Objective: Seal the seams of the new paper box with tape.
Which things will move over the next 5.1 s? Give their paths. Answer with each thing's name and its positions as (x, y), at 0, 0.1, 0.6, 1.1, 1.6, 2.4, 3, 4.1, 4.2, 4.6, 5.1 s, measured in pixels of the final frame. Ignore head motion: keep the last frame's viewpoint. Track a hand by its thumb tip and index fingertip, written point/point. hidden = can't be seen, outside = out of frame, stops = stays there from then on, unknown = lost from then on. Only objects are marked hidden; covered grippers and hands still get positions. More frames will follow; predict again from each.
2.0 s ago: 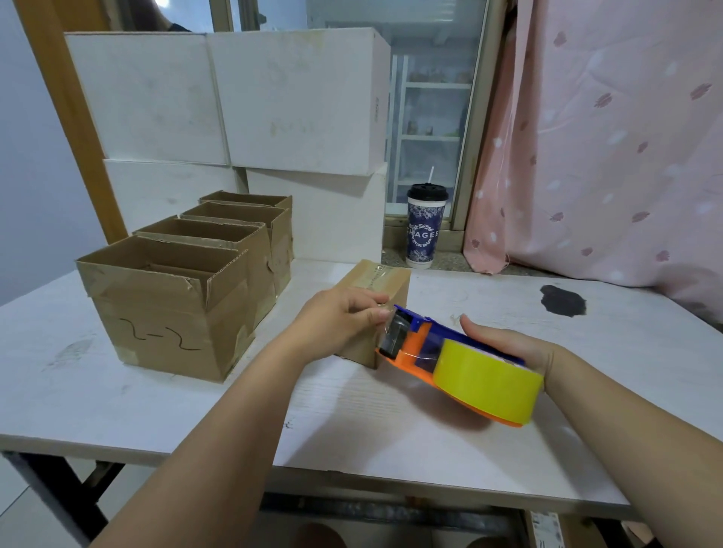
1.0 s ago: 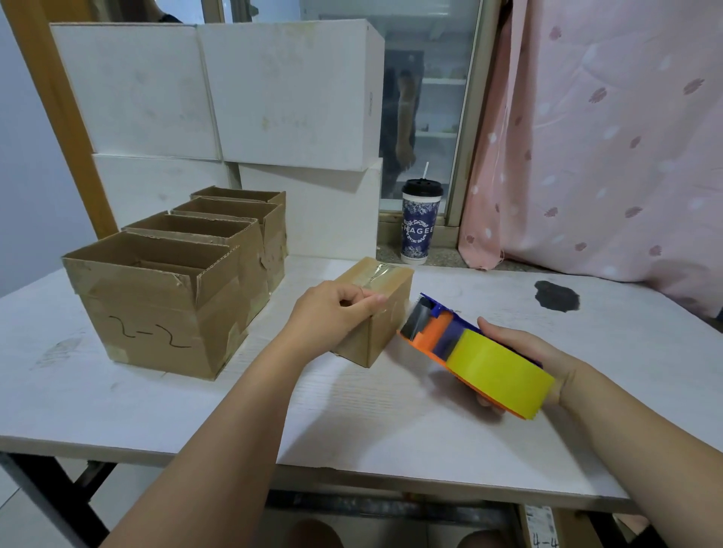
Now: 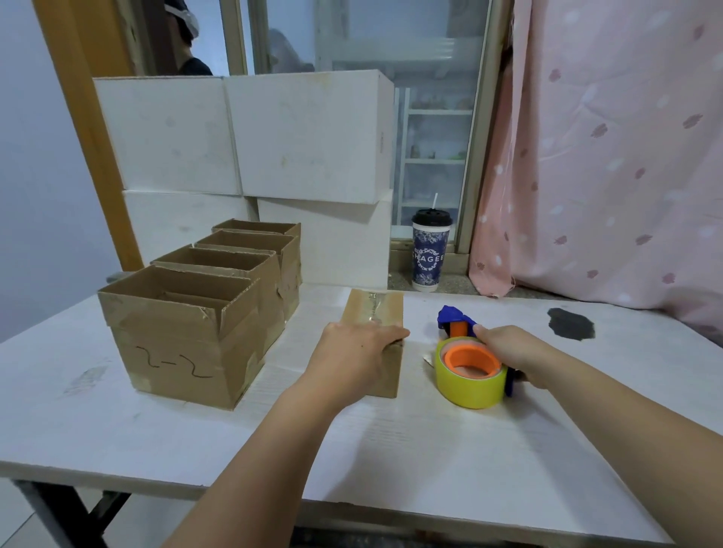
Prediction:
small brown cardboard box: (375, 339) (375, 340) (376, 341) (374, 340) (372, 342) (370, 346) (369, 349) (373, 354) (372, 354) (357, 357) (353, 379)
blue and orange tape dispenser with yellow roll: (470, 360) (470, 364) (479, 388) stops
left hand: (376, 339)/(410, 317) (377, 338)/(411, 316) (379, 346)/(395, 314) (364, 356)/(373, 358) (378, 363)/(374, 353) (343, 349)/(341, 340) (351, 323)/(356, 338) (346, 354)/(376, 343) (346, 354)/(373, 337) (370, 365)/(381, 341) (357, 361)/(346, 334)
right hand: (473, 325)/(477, 351) (474, 330)/(478, 355) (416, 329)/(389, 319) (403, 334)/(389, 325) (403, 346)/(403, 340) (399, 339)/(392, 336) (377, 345)/(387, 334) (411, 350)/(392, 331) (420, 348)/(394, 331) (375, 360)/(378, 330) (416, 324)/(411, 315)

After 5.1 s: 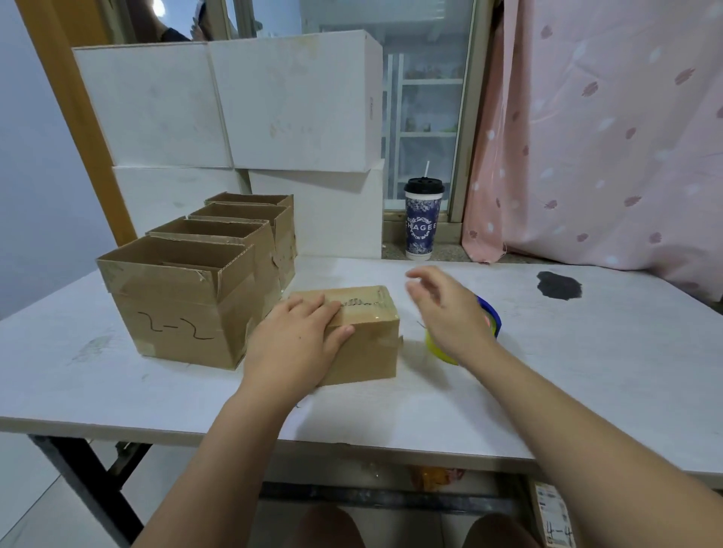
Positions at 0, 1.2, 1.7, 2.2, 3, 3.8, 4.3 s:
small brown cardboard box: (346, 333) (386, 323) (380, 312) (382, 329) (382, 329) (382, 329) (376, 337)
blue and orange tape dispenser with yellow roll: (469, 329) (460, 278) (431, 211) (381, 251) (396, 250) (387, 264) (375, 258)
left hand: (350, 318)/(339, 295) (389, 312)/(383, 293) (373, 294)/(377, 293) (356, 235)/(361, 245) (341, 269)/(363, 269) (341, 277)/(356, 307) (330, 296)/(354, 307)
right hand: (406, 282)/(401, 276) (462, 268)/(444, 279) (454, 196)/(447, 187) (388, 250)/(391, 210) (409, 255)/(423, 217) (398, 276)/(400, 236) (399, 267)/(403, 231)

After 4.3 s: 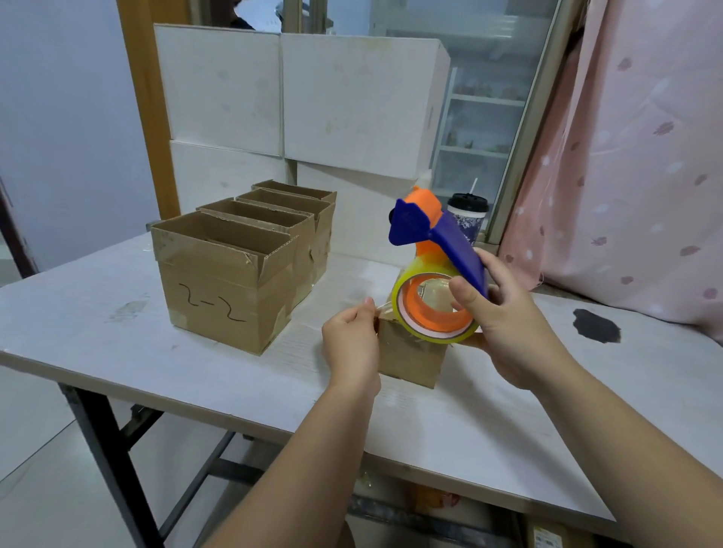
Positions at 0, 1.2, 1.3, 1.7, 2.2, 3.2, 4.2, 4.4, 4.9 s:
small brown cardboard box: (411, 348) (408, 347) (408, 348) (415, 348) (416, 347) (429, 345) (427, 321) stops
blue and orange tape dispenser with yellow roll: (435, 269) (419, 275) (420, 276) (424, 275) (418, 276) (453, 270) (503, 304) (499, 308) (490, 319)
left hand: (367, 298)/(392, 313) (373, 317)/(378, 332) (372, 320)/(365, 324) (401, 335)/(381, 297) (392, 331)/(393, 316) (389, 314)/(392, 328) (390, 338)/(403, 311) (396, 332)/(405, 309) (421, 354)/(433, 304)
right hand: (454, 282)/(460, 246) (436, 278)/(431, 230) (434, 275)/(432, 231) (439, 277)/(436, 234) (420, 290)/(420, 234) (442, 291)/(462, 208) (502, 314)/(490, 249) (499, 319)/(489, 255) (484, 327)/(484, 268)

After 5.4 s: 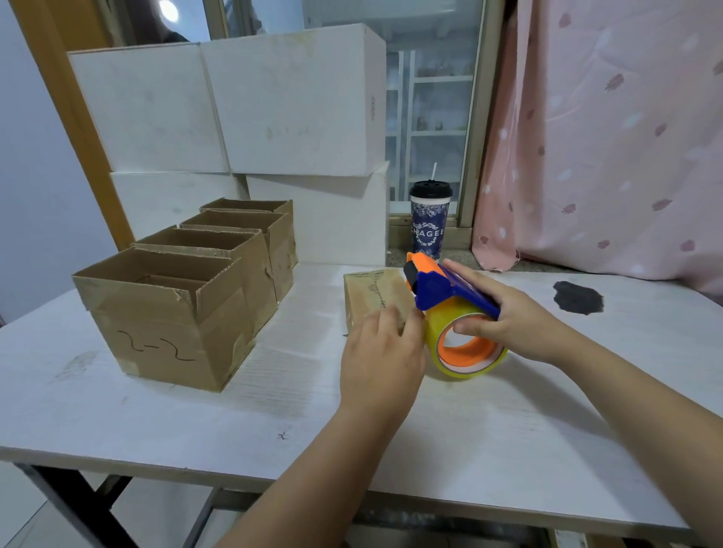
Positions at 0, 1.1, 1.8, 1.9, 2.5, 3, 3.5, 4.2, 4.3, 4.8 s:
blue and orange tape dispenser with yellow roll: (455, 315) (481, 341) (483, 355) (481, 353) (498, 342) (487, 361) (477, 328) (499, 376) (500, 377) (504, 369)
left hand: (409, 360)/(404, 330) (385, 315)/(395, 296) (384, 312)/(395, 299) (384, 314)/(394, 297) (394, 331)/(387, 319) (406, 349)/(382, 322) (418, 349)/(409, 308) (400, 349)/(397, 358) (398, 350)/(395, 357) (377, 338)/(421, 312)
right hand: (443, 327)/(439, 256) (481, 352)/(463, 287) (494, 330)/(431, 288) (494, 321)/(426, 287) (506, 344)/(477, 275) (495, 338)/(436, 296) (469, 291)/(416, 298) (505, 379)/(484, 368) (506, 379)/(484, 367) (512, 368)/(493, 354)

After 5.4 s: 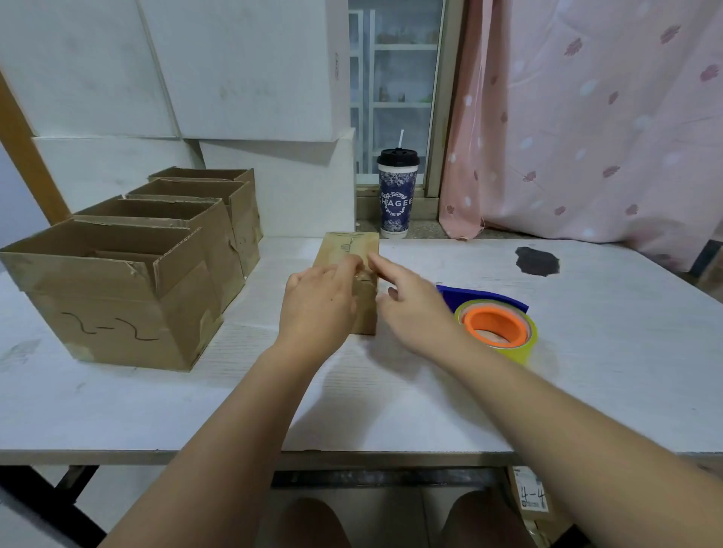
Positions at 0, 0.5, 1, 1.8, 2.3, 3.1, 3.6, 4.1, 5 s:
small brown cardboard box: (350, 277) (349, 277) (346, 278) (333, 280) stops
left hand: (346, 284)/(355, 258) (349, 283)/(353, 256) (349, 289)/(351, 242) (305, 290)/(309, 261) (305, 288)/(310, 270) (313, 286)/(313, 268) (315, 274)/(327, 266) (323, 284)/(325, 270) (312, 281)/(327, 271)
right hand: (385, 295)/(367, 251) (359, 334)/(390, 265) (382, 277)/(362, 248) (365, 284)/(352, 264) (357, 284)/(353, 266) (358, 281)/(353, 268) (357, 268)/(350, 263) (344, 288)/(348, 269) (348, 285)/(350, 273)

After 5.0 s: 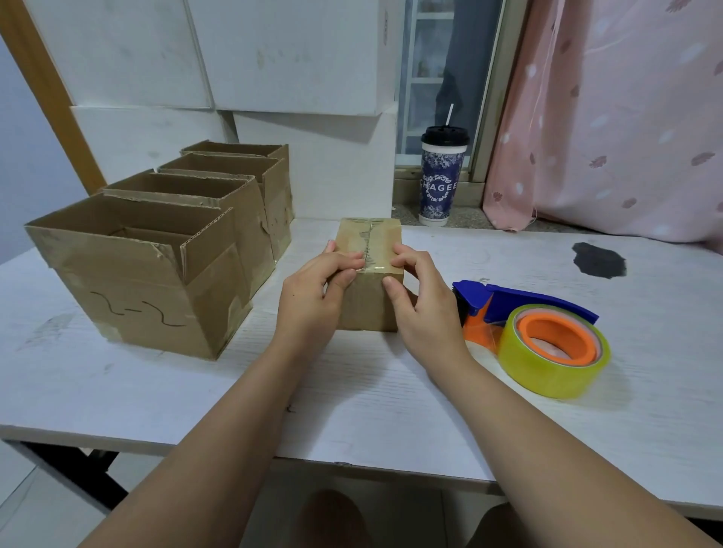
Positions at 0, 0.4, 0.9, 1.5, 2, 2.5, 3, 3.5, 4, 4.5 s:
small brown cardboard box: (368, 273) (366, 273) (366, 271) (345, 246) (372, 228) (357, 275) (364, 287) (365, 286) (366, 284) (353, 241)
left hand: (347, 271)/(365, 261) (352, 277)/(363, 248) (348, 264)/(350, 235) (361, 281)/(279, 221) (356, 299)/(344, 244) (273, 259)/(286, 242) (286, 242)/(312, 240) (345, 258)/(368, 243) (324, 277)/(290, 217) (331, 265)/(306, 245)
right hand: (387, 278)/(389, 264) (396, 271)/(389, 267) (371, 282)/(399, 237) (381, 304)/(356, 254) (363, 301)/(416, 234) (357, 322)/(370, 254) (369, 304)/(425, 229) (367, 309)/(410, 235) (371, 305)/(445, 227) (382, 284)/(404, 239)

